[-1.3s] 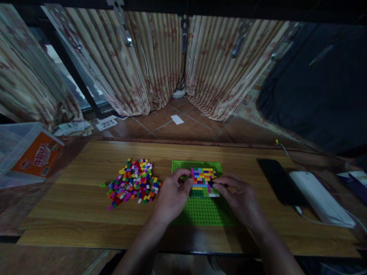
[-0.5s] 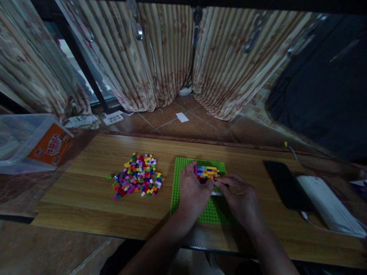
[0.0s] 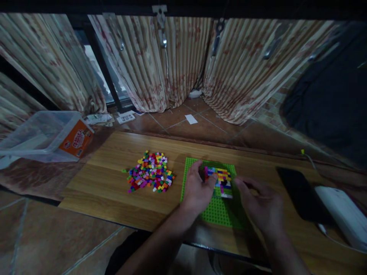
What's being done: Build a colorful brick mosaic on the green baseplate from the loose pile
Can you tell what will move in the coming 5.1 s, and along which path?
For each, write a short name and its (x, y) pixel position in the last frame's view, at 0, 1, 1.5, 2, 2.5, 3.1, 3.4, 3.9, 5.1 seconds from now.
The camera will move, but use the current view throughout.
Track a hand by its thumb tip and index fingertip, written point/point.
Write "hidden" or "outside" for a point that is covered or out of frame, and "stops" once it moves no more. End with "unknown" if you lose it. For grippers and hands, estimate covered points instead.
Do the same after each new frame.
small orange brick: hidden (173, 179) (180, 177) (229, 179) (225, 180) (224, 180) (227, 179) (226, 179) hidden
left hand: (213, 175)/(203, 162) (151, 155)/(150, 153) (167, 162)/(168, 161) (194, 173)/(196, 173) (196, 173)/(199, 172) (195, 174)/(198, 172) (195, 173)/(198, 172) (203, 180)/(205, 176) (155, 161)/(160, 158)
right hand: (235, 182)/(234, 181) (174, 180)/(171, 176) (183, 179)/(178, 175) (230, 181)/(228, 178) (226, 181)/(224, 179) (224, 181)/(226, 178) (227, 179)/(229, 178) (225, 179)/(230, 178) (197, 188)/(194, 187)

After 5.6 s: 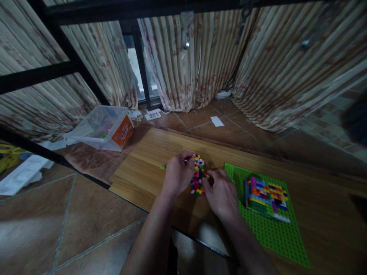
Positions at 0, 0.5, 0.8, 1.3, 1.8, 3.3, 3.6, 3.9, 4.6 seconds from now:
small green brick: hidden hidden (222, 173) (262, 183) (284, 195) hidden hidden hidden hidden
small orange brick: hidden (205, 177) (227, 173) (267, 183) (289, 198) (289, 197) (287, 196) (293, 197) hidden
left hand: (192, 160)/(196, 156) (197, 161)/(200, 158) (220, 171)/(220, 167) (266, 188)/(263, 186) (281, 196)/(282, 198) (262, 184)/(262, 184) (265, 187)/(266, 187) (268, 190)/(271, 189) (293, 204)/(299, 196)
right hand: (206, 177)/(205, 173) (207, 178)/(205, 176) (229, 175)/(224, 170) (267, 189)/(264, 187) (293, 198)/(285, 198) (288, 199)/(290, 199) (286, 198)/(288, 199) (293, 198)/(292, 199) (296, 205)/(289, 204)

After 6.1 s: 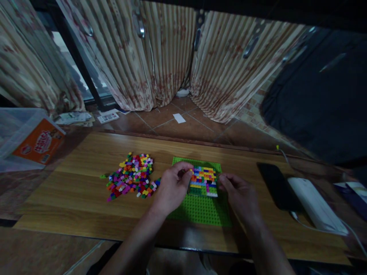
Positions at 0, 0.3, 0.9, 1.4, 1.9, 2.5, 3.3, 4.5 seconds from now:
small yellow brick: (192, 171) (192, 171) (195, 173) (208, 181) (219, 181) (216, 179) hidden hidden
left hand: (191, 172)/(195, 171) (192, 172)/(196, 171) (195, 175)/(199, 174) (206, 184)/(211, 184) (192, 171)/(194, 169) (193, 175)/(195, 170) (194, 180)/(193, 170) (181, 179)/(182, 168)
right hand: (220, 176)/(218, 178) (215, 176)/(215, 178) (216, 175)/(216, 178) (211, 187)/(207, 180) (223, 183)/(222, 182) (215, 182)/(217, 182) (220, 179)/(219, 181) (202, 191)/(202, 180)

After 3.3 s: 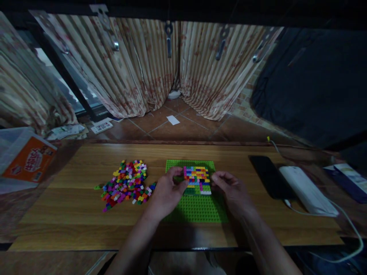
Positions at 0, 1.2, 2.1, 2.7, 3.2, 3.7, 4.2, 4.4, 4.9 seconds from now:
small blue brick: hidden hidden (152, 184) (155, 184) (204, 176) (187, 185) hidden hidden hidden
left hand: (187, 181)/(186, 171) (173, 181)/(175, 171) (132, 173)/(138, 169) (147, 175)/(152, 170) (176, 183)/(181, 178) (182, 185)/(188, 188) (185, 184)/(189, 191) stops
right hand: (212, 177)/(212, 179) (195, 191)/(194, 180) (152, 186)/(149, 184) (158, 187)/(152, 181) (206, 177)/(204, 174) (191, 185)/(189, 184) (192, 183)/(191, 183) stops

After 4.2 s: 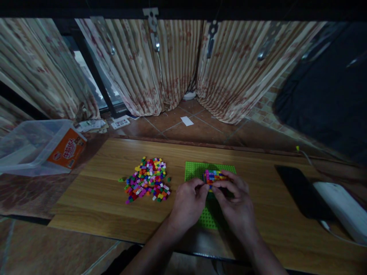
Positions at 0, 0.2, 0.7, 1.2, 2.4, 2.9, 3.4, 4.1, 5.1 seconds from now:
small red-orange brick: hidden hidden hidden hidden (165, 192) (167, 191) (213, 186) (208, 188) hidden
left hand: (208, 186)/(210, 194) (208, 186)/(210, 193) (207, 187)/(210, 193) (163, 162)/(166, 168) (144, 161)/(148, 168) (156, 162)/(158, 168) (198, 186)/(201, 189) (207, 189)/(208, 196) (204, 187)/(206, 197)
right hand: (215, 186)/(213, 187) (214, 187)/(212, 187) (215, 188)/(214, 188) (179, 206)/(175, 203) (167, 196)/(164, 189) (168, 195)/(165, 194) (217, 190)/(213, 187) (213, 192)/(210, 194) (226, 187)/(226, 185)

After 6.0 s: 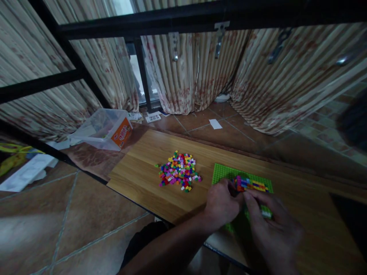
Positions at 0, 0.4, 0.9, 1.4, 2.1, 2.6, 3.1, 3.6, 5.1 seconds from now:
small magenta brick: hidden hidden hidden hidden (174, 182) (247, 190) (249, 192) (249, 191) hidden
left hand: (246, 195)/(237, 194) (195, 152)/(195, 161) (139, 143)/(142, 145) (140, 145)/(141, 145) (145, 145)/(146, 145) (214, 170)/(214, 172) (239, 186)/(241, 185) (245, 190)/(239, 184) (207, 160)/(212, 160)
right hand: (249, 197)/(246, 195) (211, 193)/(208, 189) (174, 169)/(173, 163) (184, 174)/(182, 174) (175, 185)/(175, 184) (254, 197)/(250, 193) (255, 196)/(252, 196) (255, 194)/(256, 196) (223, 177)/(224, 174)

